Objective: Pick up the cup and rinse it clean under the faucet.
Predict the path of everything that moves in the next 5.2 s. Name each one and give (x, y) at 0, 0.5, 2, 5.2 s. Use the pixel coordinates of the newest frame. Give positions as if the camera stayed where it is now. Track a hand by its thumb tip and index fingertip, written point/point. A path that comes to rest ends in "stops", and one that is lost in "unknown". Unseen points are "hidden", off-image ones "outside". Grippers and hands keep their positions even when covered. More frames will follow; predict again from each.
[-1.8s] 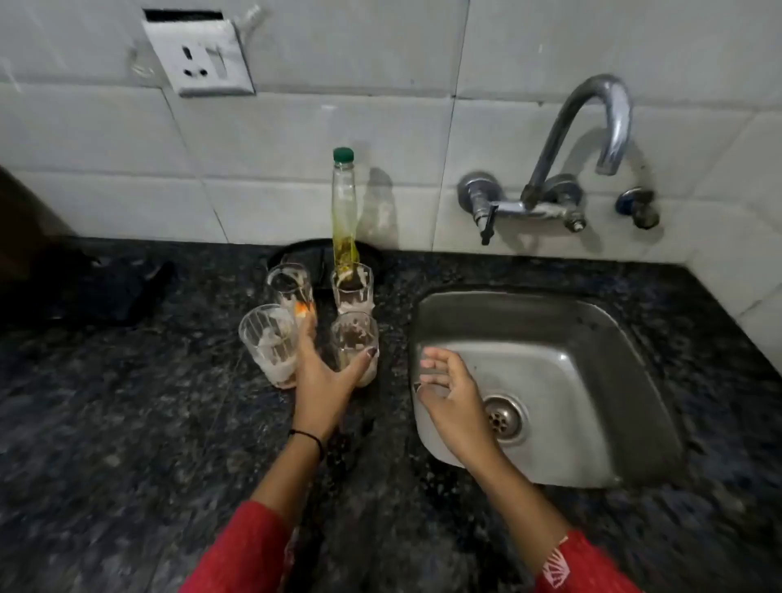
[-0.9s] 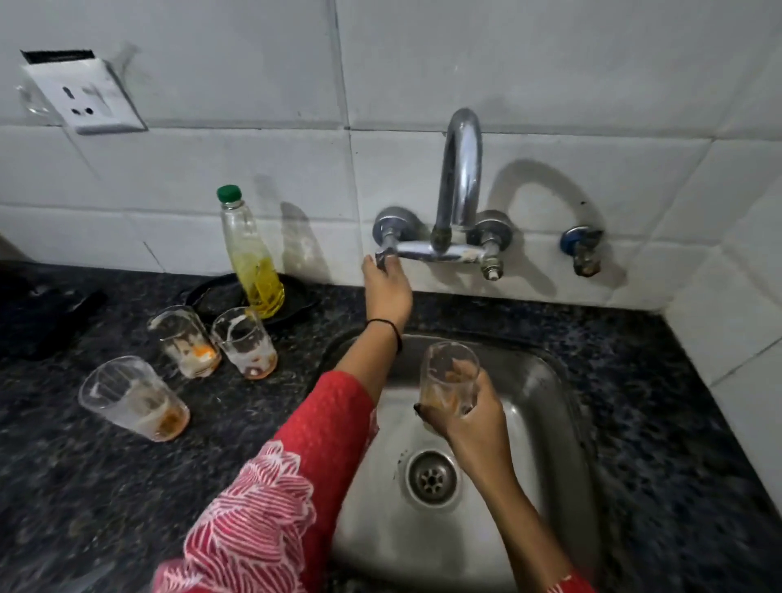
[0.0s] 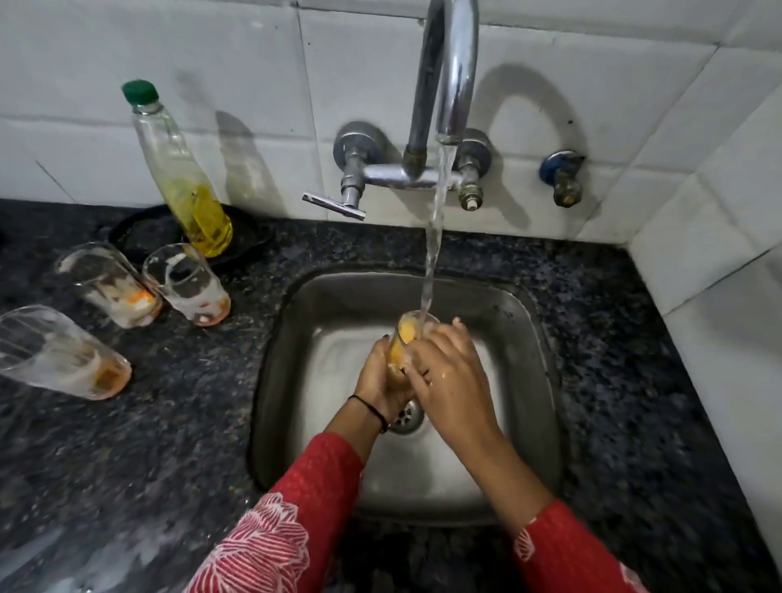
small clear glass: (412, 342) (403, 336) (400, 329) (401, 321)
left hand: (399, 335)/(423, 345) (378, 305)/(410, 327) (391, 300)/(402, 317) (386, 290)/(422, 312)
right hand: (409, 361)/(409, 344) (392, 360)/(377, 344) (385, 332)/(375, 329) (395, 333)/(382, 339)

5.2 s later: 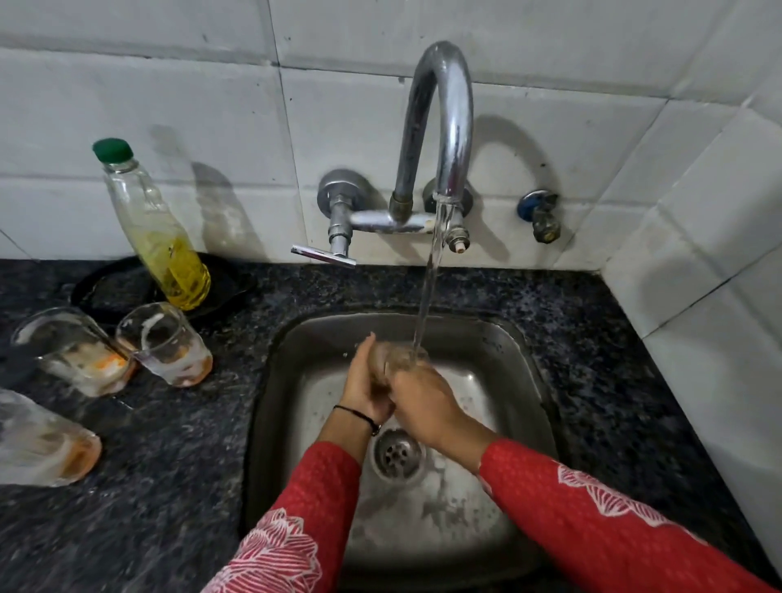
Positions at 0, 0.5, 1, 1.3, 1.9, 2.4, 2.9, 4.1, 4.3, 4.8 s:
small clear glass: (396, 366) (401, 370) (396, 370) (406, 383) (402, 370) (407, 369) (407, 382) (406, 373) (400, 382) (398, 362)
left hand: (377, 334)/(416, 354) (382, 340)/(417, 360) (375, 355)/(416, 369) (393, 348)/(412, 351) (428, 390)/(403, 345) (421, 372)/(434, 357) (431, 397)/(418, 363) (425, 404)/(399, 336) (429, 388)/(423, 368) (422, 377)/(400, 328)
right hand: (391, 379)/(378, 385) (392, 376)/(379, 390) (399, 387)/(390, 389) (449, 363)/(438, 372) (392, 317)/(394, 345) (412, 311)/(407, 330) (403, 328)/(403, 357) (394, 331)/(395, 357) (399, 329)/(401, 354) (386, 340)/(405, 314)

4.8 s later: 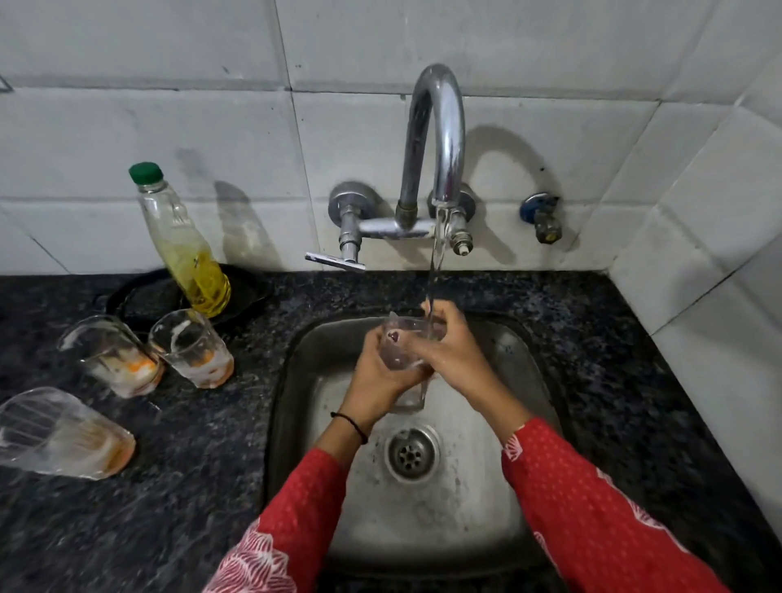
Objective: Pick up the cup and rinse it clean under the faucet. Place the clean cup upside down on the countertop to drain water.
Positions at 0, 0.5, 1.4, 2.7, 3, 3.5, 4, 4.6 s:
small clear glass: (407, 358) (415, 363) (410, 351) (419, 365) (423, 352) (388, 453) (325, 452) outside
chrome faucet lever handle: (335, 262) (335, 262) (335, 262) (335, 262) (349, 246) (340, 255) stops
left hand: (430, 372)/(408, 326) (414, 378)/(395, 343) (431, 390)/(412, 345) (347, 283)/(343, 277) (362, 256)/(346, 249) (400, 470)/(377, 424) (313, 481)/(294, 418) outside
right hand: (395, 338)/(413, 313) (438, 344)/(446, 337) (399, 357)/(406, 319) (395, 359)/(409, 320) (396, 347)/(416, 303) (404, 410)/(383, 433) (357, 451)/(364, 426) outside

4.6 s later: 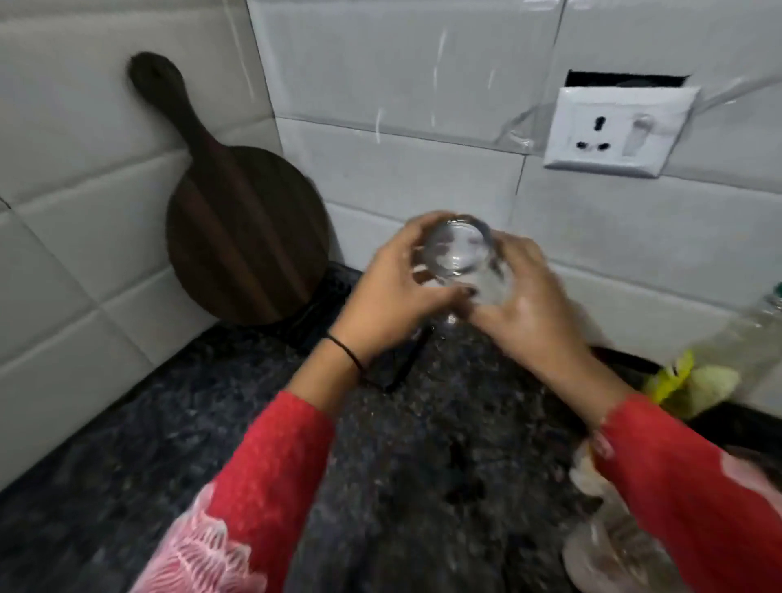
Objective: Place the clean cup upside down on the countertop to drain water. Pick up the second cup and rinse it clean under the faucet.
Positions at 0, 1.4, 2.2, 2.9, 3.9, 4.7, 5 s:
small clear glass: (462, 263) (365, 288) (365, 288) hidden hidden hidden hidden
tall ribbed clear cup: (617, 550) (617, 550) outside outside outside outside outside
left hand: (466, 297)/(445, 225) (484, 354)/(492, 336) outside outside outside outside outside
right hand: (450, 299)/(473, 243) (629, 388)/(631, 361) outside outside outside outside outside

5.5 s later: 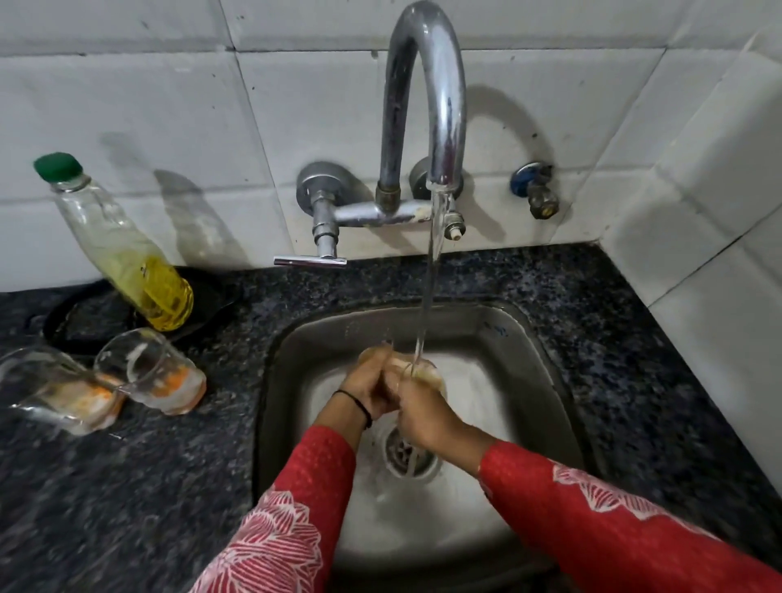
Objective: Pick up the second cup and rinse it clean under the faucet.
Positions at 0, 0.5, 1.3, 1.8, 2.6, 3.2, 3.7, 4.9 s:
tall ribbed clear cup: (409, 374) (410, 376) (401, 369) (399, 369) (411, 368) (421, 374) (395, 378) (406, 395)
left hand: (395, 346)/(403, 358) (377, 348)/(404, 365) (369, 343)/(415, 359) (371, 346)/(414, 358) (374, 351)/(401, 359) (409, 384)/(400, 349) (417, 426)/(391, 384) (446, 401)/(425, 357)
right hand: (390, 369)/(375, 376) (391, 381)/(381, 383) (404, 398)/(397, 395) (408, 397)/(399, 387) (421, 381)/(412, 382) (461, 351)/(430, 357) (389, 343)/(394, 359) (379, 345)/(413, 364)

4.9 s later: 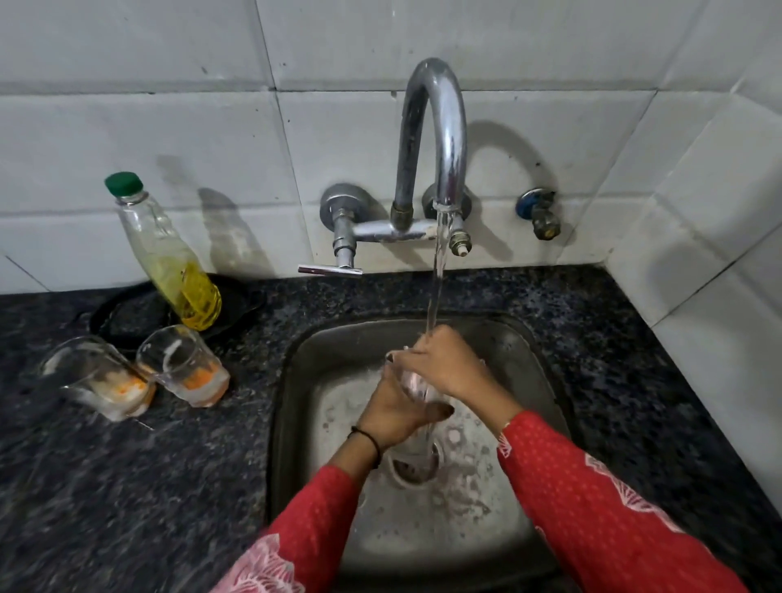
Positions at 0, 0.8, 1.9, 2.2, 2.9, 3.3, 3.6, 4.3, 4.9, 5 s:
tall ribbed clear cup: (412, 397) (414, 395) (416, 379) (419, 382) (417, 379) (421, 368) (441, 381) (415, 373) stops
chrome faucet lever handle: (330, 269) (330, 269) (330, 269) (330, 269) (330, 269) (330, 269) (330, 269) (330, 269) (342, 236) (347, 239)
left hand: (449, 405)/(431, 364) (447, 392)/(429, 367) (382, 361)/(387, 347) (430, 390)/(431, 348) (426, 423)/(416, 375) (388, 383)/(389, 356) (428, 355)/(422, 336) (353, 308)/(339, 293) (344, 196)/(342, 203) (351, 192)/(352, 202)
right hand: (389, 350)/(419, 368) (397, 339)/(410, 371) (441, 352)/(443, 352) (432, 361)/(404, 366) (402, 396)/(410, 342) (417, 384)/(445, 337) (468, 380)/(444, 374) (391, 363)/(414, 326) (392, 349)/(419, 307) (391, 353)/(418, 310)

